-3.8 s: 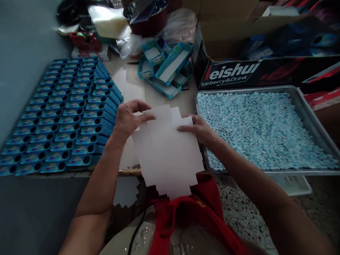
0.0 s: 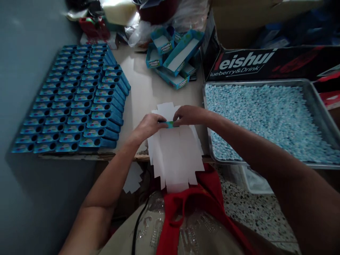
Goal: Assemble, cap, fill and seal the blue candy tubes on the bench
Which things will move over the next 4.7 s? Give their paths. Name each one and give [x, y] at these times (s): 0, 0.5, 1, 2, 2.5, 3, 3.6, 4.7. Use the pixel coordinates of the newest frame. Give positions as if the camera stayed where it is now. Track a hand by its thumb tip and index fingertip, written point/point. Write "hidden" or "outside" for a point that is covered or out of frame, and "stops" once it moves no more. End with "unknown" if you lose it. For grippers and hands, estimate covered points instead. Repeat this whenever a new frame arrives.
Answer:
white and blue cardboard box blank: [175, 154] [175, 153] [164, 137] [164, 134] [167, 134] [169, 143] [170, 131] [170, 131]
left hand: [167, 126]/[166, 124] [165, 124]/[163, 121] [174, 129]/[171, 118] [171, 148]/[167, 144] [167, 145]/[164, 145] [163, 125]/[163, 131] [161, 144]/[159, 144] [166, 144]/[164, 146]

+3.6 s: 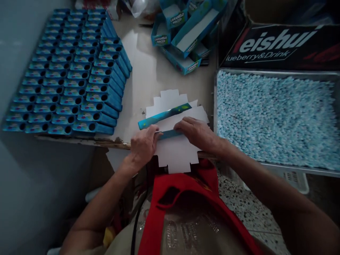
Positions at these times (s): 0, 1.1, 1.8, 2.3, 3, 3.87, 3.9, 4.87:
white and blue cardboard box blank: [171, 120] [171, 121] [173, 126] [172, 127] [174, 124] [167, 142] [167, 143] [176, 150]
left hand: [160, 134]/[158, 134] [165, 135]/[163, 136] [157, 121]/[155, 121] [154, 121]/[155, 123] [163, 147]/[163, 146] [151, 125]/[148, 118] [150, 125]/[149, 118] [157, 124]/[161, 128]
right hand: [180, 128]/[173, 129] [173, 134]/[175, 132] [183, 113]/[179, 109] [174, 113]/[172, 116] [177, 138]/[172, 138] [171, 118]/[167, 111] [171, 119]/[166, 113] [180, 125]/[173, 123]

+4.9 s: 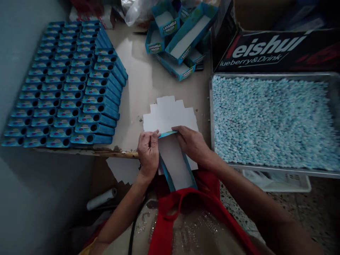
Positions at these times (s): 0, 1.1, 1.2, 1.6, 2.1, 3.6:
white and blue cardboard box blank: [175, 160] [182, 47] outside outside stops
white and blue cardboard box blank: [171, 119] [171, 119] [171, 119] [171, 136] [171, 143] [176, 140]
left hand: [155, 133]/[160, 136] [138, 99]/[136, 96] [153, 103]/[148, 93] [160, 104]/[158, 98] unknown
right hand: [179, 133]/[172, 130] [207, 58]/[206, 59] [214, 30]/[210, 39] [180, 110]/[182, 92] [188, 114]/[188, 106] [184, 112]/[178, 100]

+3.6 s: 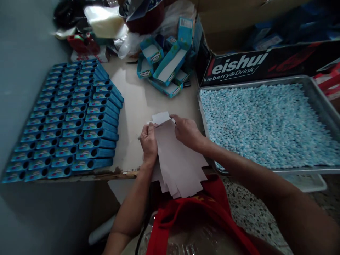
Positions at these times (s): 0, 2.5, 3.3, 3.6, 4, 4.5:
white and blue cardboard box blank: [175, 156] [160, 135] [160, 138] [162, 137] [164, 141] [167, 142]
left hand: [152, 122]/[157, 128] [161, 142]/[158, 146] [165, 151]/[160, 151] [157, 153]/[162, 154] [155, 131]/[158, 137] [159, 148]/[157, 152]

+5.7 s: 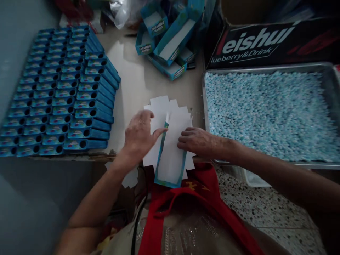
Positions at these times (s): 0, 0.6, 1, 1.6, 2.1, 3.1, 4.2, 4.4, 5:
white and blue cardboard box blank: [173, 150] [168, 152] [167, 154] [169, 155] [170, 156] [170, 158] [167, 163] [168, 162] [164, 101]
left hand: [166, 133]/[159, 124] [155, 130]/[158, 122] [155, 128]/[155, 127] [153, 127]/[154, 128] [161, 135]/[160, 130] [164, 132]/[166, 126] [160, 136]/[162, 132] [158, 135]/[161, 133] [129, 108]/[125, 104]
right hand: [187, 148]/[185, 151] [183, 132]/[185, 120] [179, 134]/[178, 128] [178, 132]/[176, 127] [181, 133]/[179, 124] [179, 134]/[172, 130] [174, 140]/[166, 131] [169, 135]/[168, 132] [189, 96]/[188, 92]

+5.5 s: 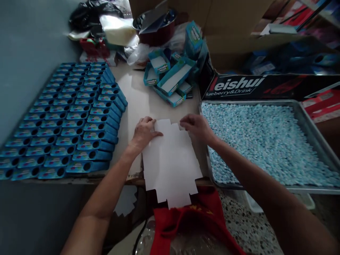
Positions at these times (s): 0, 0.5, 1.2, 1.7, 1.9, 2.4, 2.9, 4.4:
white and blue cardboard box blank: [171, 161] [175, 162] [170, 168] [174, 176] [178, 185] [172, 184] [176, 166] [162, 161]
left hand: [161, 134]/[158, 124] [156, 134]/[155, 125] [157, 139]/[149, 139] [151, 153]/[154, 140] [154, 160]/[160, 147] [150, 155]/[157, 147] [161, 136]/[155, 125] [171, 132]/[172, 127]
right hand: [180, 120]/[180, 120] [185, 136]/[185, 129] [178, 137]/[180, 135] [177, 140]/[179, 133] [188, 147]/[185, 134] [176, 146]/[171, 148] [180, 133]/[174, 129] [180, 134]/[182, 132]

